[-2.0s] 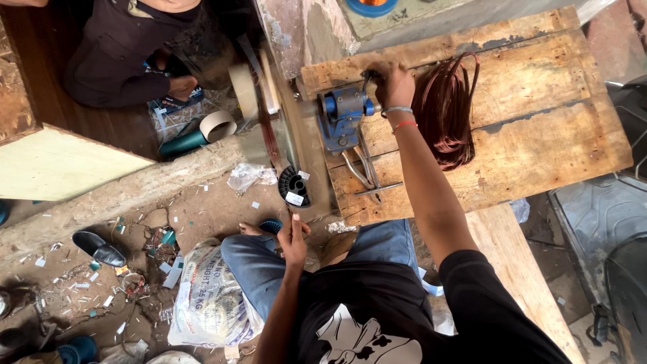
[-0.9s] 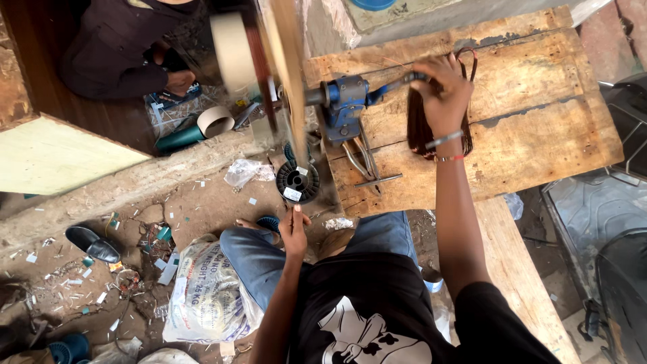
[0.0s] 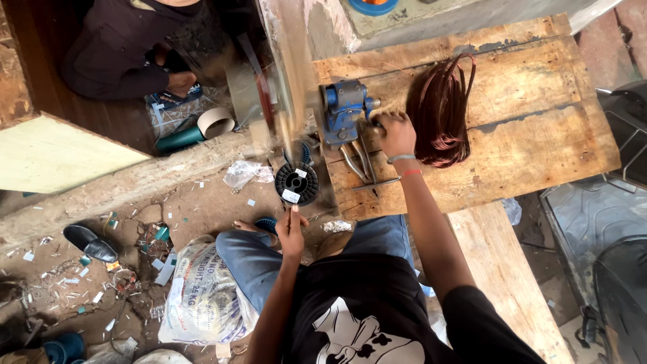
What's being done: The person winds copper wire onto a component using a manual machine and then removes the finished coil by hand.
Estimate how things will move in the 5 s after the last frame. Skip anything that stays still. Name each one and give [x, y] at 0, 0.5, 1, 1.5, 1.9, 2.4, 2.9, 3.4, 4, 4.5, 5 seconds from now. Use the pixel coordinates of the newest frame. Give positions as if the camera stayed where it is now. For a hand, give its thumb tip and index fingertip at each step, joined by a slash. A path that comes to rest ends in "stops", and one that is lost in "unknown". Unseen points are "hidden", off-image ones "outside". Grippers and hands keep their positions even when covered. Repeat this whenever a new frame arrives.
blue crank with black handle: [372, 121] [392, 120] [382, 55] [379, 99] [379, 132] [397, 84] [371, 70] [374, 131] [395, 93] [372, 61] [369, 126]
wooden winding frame with cylindrical pegs: [291, 86] [293, 96] [292, 75] [294, 98] [291, 95] [293, 93] [291, 80] [295, 105] [294, 106] [297, 106] [295, 121]
bright copper wire coil: [265, 99] [264, 100] [263, 94] [266, 102] [260, 80] [263, 82] [262, 77] [265, 92] [267, 113] [269, 111] [271, 131]
right hand: [381, 127]/[375, 118] [411, 123]/[406, 117] [400, 49]/[390, 37] [379, 108]/[375, 95] [395, 148]/[393, 139] [417, 81]/[413, 70] [377, 70]/[374, 60] [387, 140]/[380, 132] [416, 91]/[413, 82] [383, 58]/[377, 49] [380, 138]/[377, 128]

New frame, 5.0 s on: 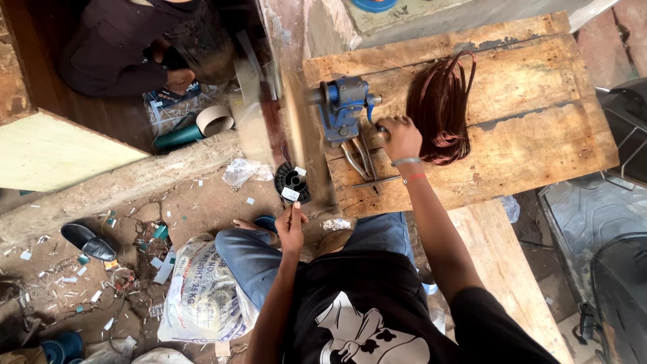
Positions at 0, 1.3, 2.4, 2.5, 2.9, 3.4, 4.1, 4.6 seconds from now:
blue crank with black handle: [372, 121] [378, 84] [393, 60] [387, 53] [381, 83] [382, 129] [385, 55] [381, 96]
wooden winding frame with cylindrical pegs: [298, 116] [288, 82] [290, 99] [293, 81] [291, 77] [294, 97] stops
bright copper wire coil: [274, 126] [261, 81] [269, 103] [268, 94] [263, 76] [264, 89] [275, 108] [271, 101]
right hand: [383, 133]/[380, 123] [379, 83]/[371, 75] [404, 50]/[405, 41] [397, 47]/[395, 34] [381, 87]/[371, 79] [401, 144]/[396, 137] [398, 47]/[397, 33] [382, 103]/[375, 91]

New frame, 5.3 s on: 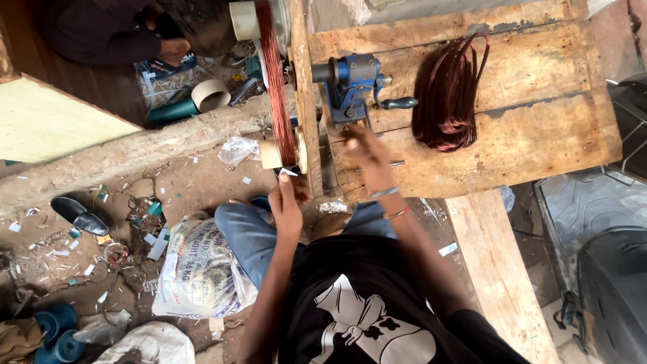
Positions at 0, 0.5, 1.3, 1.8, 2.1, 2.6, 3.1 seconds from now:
wooden winding frame with cylindrical pegs: [304, 89] [310, 92] [262, 54] [292, 91] [294, 91] [299, 92] [305, 94]
bright copper wire coil: [276, 89] [286, 116] hidden hidden hidden hidden [278, 98]
left hand: [282, 176]/[305, 188] [284, 119]/[289, 82] [262, 58]/[251, 34] [253, 60]/[249, 57] [256, 59]/[248, 65] [251, 84]/[243, 58] [272, 96]/[266, 95]
right hand: [347, 148]/[347, 126] [338, 120]/[332, 108] [285, 52]/[263, 20] [259, 58]/[277, 50] [267, 63]/[271, 55] [284, 64]/[289, 75] [355, 185]/[373, 185]

